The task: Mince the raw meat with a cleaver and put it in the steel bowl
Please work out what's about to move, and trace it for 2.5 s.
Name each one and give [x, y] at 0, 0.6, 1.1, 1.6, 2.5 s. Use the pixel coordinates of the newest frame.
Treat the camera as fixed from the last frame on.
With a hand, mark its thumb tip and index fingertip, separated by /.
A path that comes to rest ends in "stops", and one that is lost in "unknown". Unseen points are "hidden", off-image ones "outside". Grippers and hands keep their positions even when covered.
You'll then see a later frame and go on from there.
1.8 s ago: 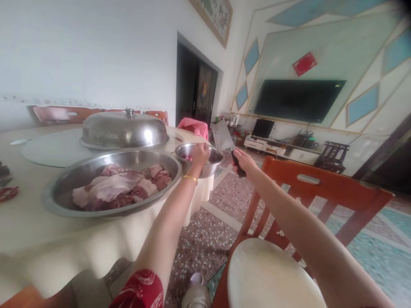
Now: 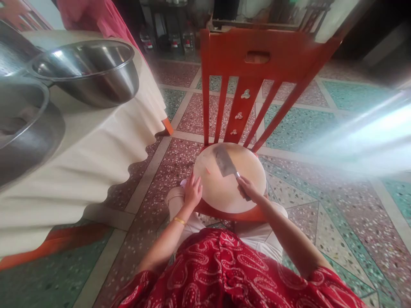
steel cleaver: [226, 163] [218, 155] [225, 182] [252, 186] [248, 188]
left hand: [200, 186]/[200, 178] [197, 186]/[196, 176] [198, 187]/[196, 178] [203, 190]/[200, 180] [218, 192]/[215, 180]
right hand: [237, 178]/[236, 182] [231, 161]/[229, 162] [246, 185]/[243, 184] [260, 208]/[257, 207] [252, 209]/[247, 210]

